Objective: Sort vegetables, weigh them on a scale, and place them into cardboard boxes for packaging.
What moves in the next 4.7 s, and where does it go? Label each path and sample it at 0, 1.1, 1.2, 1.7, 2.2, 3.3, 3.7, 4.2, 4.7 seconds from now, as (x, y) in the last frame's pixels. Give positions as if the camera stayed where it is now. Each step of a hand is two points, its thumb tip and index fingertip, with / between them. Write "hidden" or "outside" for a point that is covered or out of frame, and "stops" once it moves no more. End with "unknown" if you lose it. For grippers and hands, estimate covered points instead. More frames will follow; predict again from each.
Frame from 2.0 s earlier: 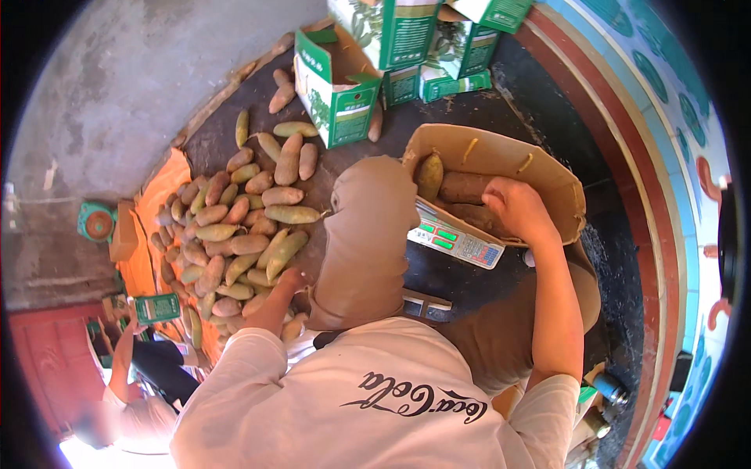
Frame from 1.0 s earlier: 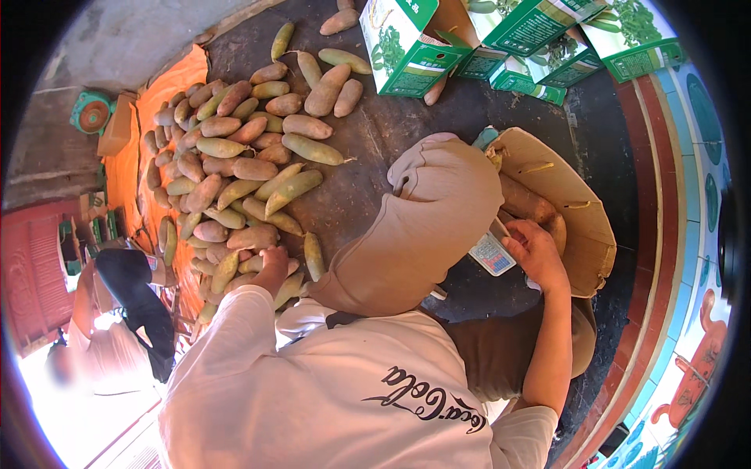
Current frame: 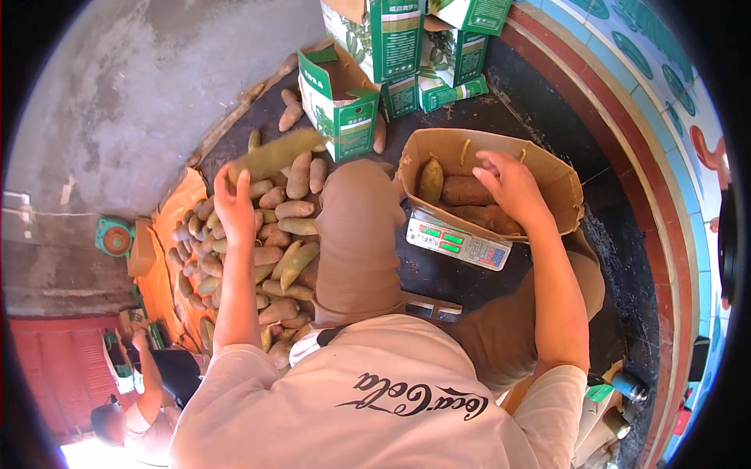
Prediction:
curved green vegetable: (276, 154) (456, 200) (466, 200) (482, 198) (480, 190) (479, 188) (459, 197) (461, 190) (461, 190)
long thick green vegetable: (298, 263) (298, 263) (298, 263) (298, 263) (298, 263) (304, 262) (308, 257) (302, 204) (441, 146)
left hand: (250, 174)/(239, 167) (308, 207)/(305, 201) (310, 233)/(307, 229) (330, 324)/(327, 316) (289, 324)/(279, 311) (316, 286)/(312, 296) (320, 281)/(308, 287) (291, 222)/(295, 235) (394, 148)/(390, 148)
right hand: (480, 175)/(484, 160) (486, 202)/(493, 193) (497, 199)/(499, 191) (503, 209)/(504, 193) (498, 207)/(498, 195) (493, 207)/(491, 196) (487, 197)/(489, 185) (511, 168)/(515, 157) (506, 165)/(520, 126)

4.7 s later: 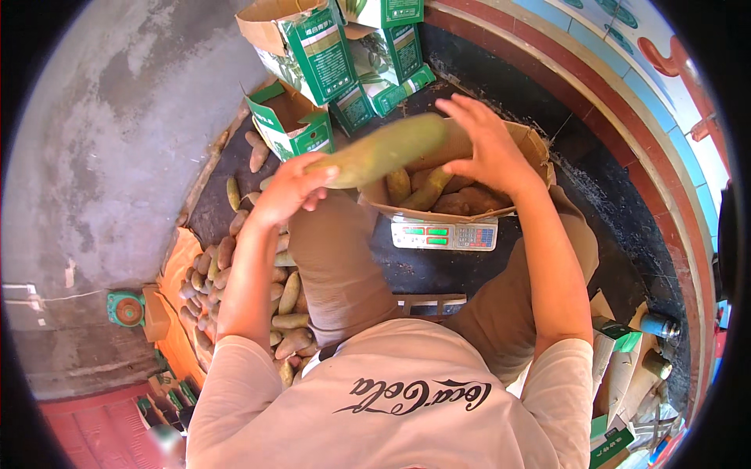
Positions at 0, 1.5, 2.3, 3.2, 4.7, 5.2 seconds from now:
long thick green vegetable: (381, 150) (442, 175) (447, 176) (447, 176) (457, 181) (463, 178)
plump yellow-green vegetable: (285, 381) (285, 381) (285, 381) (282, 386) (336, 142) (436, 208)
left hand: (337, 167)/(337, 166) (349, 338)/(344, 327) (336, 357)/(332, 345) (301, 361)/(295, 362) (248, 115)/(263, 127) (344, 142)/(347, 136)
right hand: (454, 147)/(455, 103) (455, 197)/(451, 183) (448, 223)/(442, 212) (445, 223)/(441, 212) (450, 160)/(451, 146) (464, 138)/(464, 127)

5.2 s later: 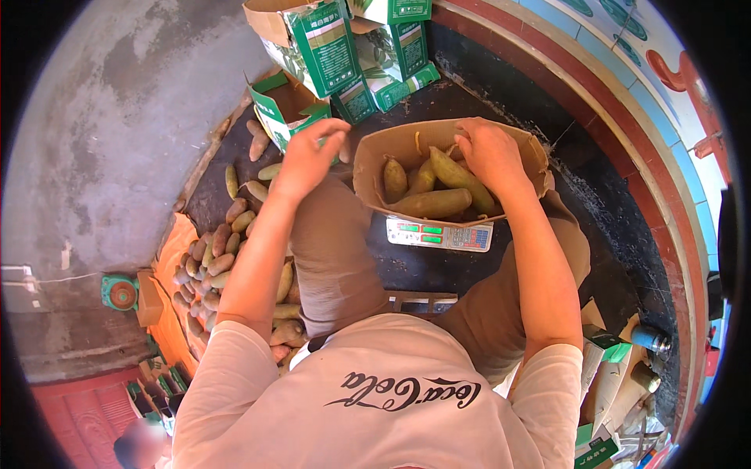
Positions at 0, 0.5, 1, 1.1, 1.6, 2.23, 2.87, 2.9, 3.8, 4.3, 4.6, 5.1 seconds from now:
long thick green vegetable: (460, 178) (451, 180) (443, 176) (442, 176) (445, 176) (457, 181) stops
left hand: (342, 136)/(346, 130) (275, 207)/(276, 204) (309, 318)/(308, 316) (313, 325)/(311, 321) (325, 328)/(322, 323) (339, 323)/(335, 316) (347, 327)/(342, 318) (347, 328)/(343, 318) (283, 239)/(285, 232) (263, 170)/(261, 153) (301, 151)/(299, 131) (319, 155)/(313, 134)
right hand: (463, 139)/(464, 127) (455, 164)/(461, 160) (444, 193)/(453, 189) (441, 197)/(450, 194) (450, 187)/(458, 184) (538, 172)/(542, 168) (530, 187)/(535, 181) (530, 187)/(535, 181) (615, 207)/(613, 207) (560, 320)/(565, 321) (553, 327)/(560, 327) (564, 373)/(568, 370)

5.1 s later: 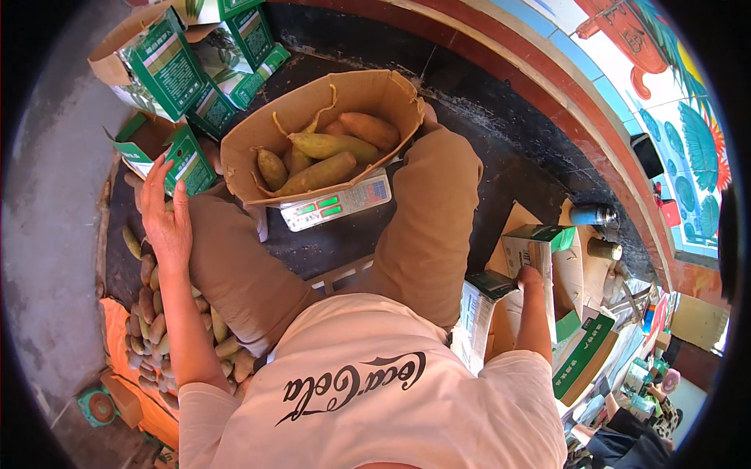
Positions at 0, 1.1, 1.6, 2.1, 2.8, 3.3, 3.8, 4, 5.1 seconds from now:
green and white carton with small green flaps: (544, 277) (546, 274) (532, 167) stops
worn dark green and white carton: (483, 319) (483, 319) (483, 319) (483, 319) (497, 334) (491, 358) hidden hidden hidden
left hand: (183, 179)/(171, 161) (183, 181)/(176, 163) (186, 181)/(179, 167) (187, 180)/(182, 168) (186, 182)/(182, 171) (185, 181)/(180, 170) (193, 181)/(186, 174) (195, 184)/(188, 178) (264, 191)/(262, 192)
right hand: (521, 280)/(524, 277) (543, 266)/(548, 266) (527, 184)/(528, 182) (519, 183)/(524, 182) (477, 287)/(483, 280) (473, 342)/(478, 337) (495, 260)/(499, 259) (506, 199)/(507, 197) (358, 88)/(363, 82)

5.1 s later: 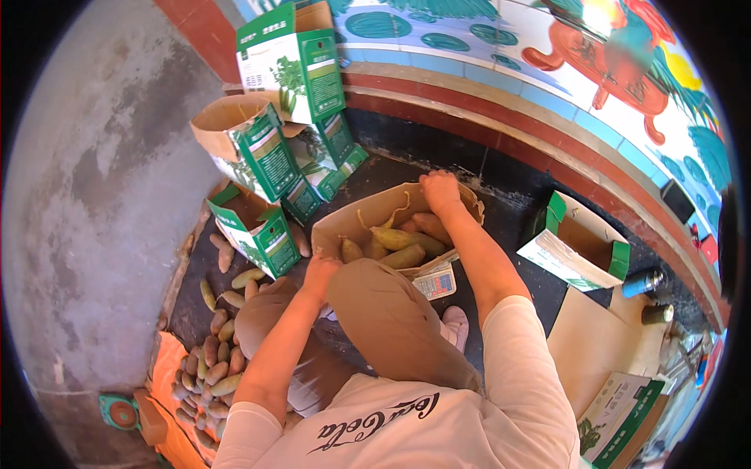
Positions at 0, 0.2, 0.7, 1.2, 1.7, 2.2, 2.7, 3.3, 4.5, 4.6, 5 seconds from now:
brown open-top cardboard box: (397, 230) (407, 228) (513, 271) (569, 384) (565, 386) (565, 386) (565, 386) (565, 386) hidden hidden hidden
green and white carton with long lid: (622, 420) (622, 420) (622, 420) (622, 420) (629, 409) (632, 402) (660, 284) (307, 239) (311, 242) (310, 241) (342, 235)
left hand: (345, 275)/(343, 276) (349, 263)/(344, 264) (452, 268)/(450, 266) (541, 347)/(540, 343) (386, 206)/(389, 199) (333, 209)/(333, 206) (326, 205)/(327, 198) (266, 213)/(269, 203) (300, 218)/(299, 210) (299, 220)/(298, 212) (268, 231)/(268, 218)
right hand: (425, 191)/(428, 185) (446, 195)/(451, 191) (566, 274)/(572, 277) (605, 396)/(608, 397) (626, 427)/(642, 426) (636, 414)/(641, 412) (697, 330)/(701, 322) (443, 217)/(431, 215) (432, 233)/(426, 233) (433, 233)/(427, 233) (435, 230)/(431, 229)

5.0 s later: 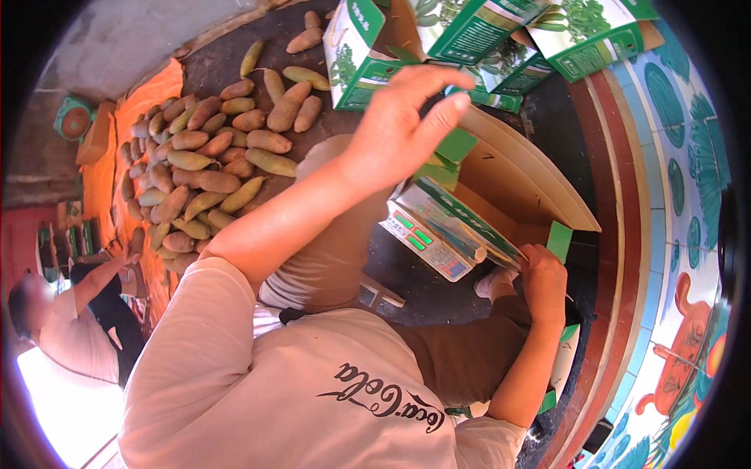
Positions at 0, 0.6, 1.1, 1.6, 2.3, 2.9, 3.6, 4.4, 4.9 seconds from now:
green and white carton with long lid: (499, 193) (496, 191) (489, 186) (489, 188) (494, 186) (508, 203) stops
slender green vegetable: hidden (249, 256) (249, 256) (249, 256) (249, 256) (286, 169) (348, 66) hidden hidden
left hand: (456, 100)/(464, 84) (282, 203)/(277, 204) (287, 262)/(283, 250) (294, 263)/(288, 244) (284, 256)/(283, 249) (280, 218)/(276, 210) (294, 79)/(284, 75) (473, 188)/(472, 167) (451, 124)/(453, 115)
right hand: (527, 260)/(526, 255) (522, 260)/(528, 251) (528, 240)/(533, 239) (526, 251)/(535, 249) (518, 253)/(521, 247) (505, 253)/(508, 248) (505, 237)/(504, 234) stops

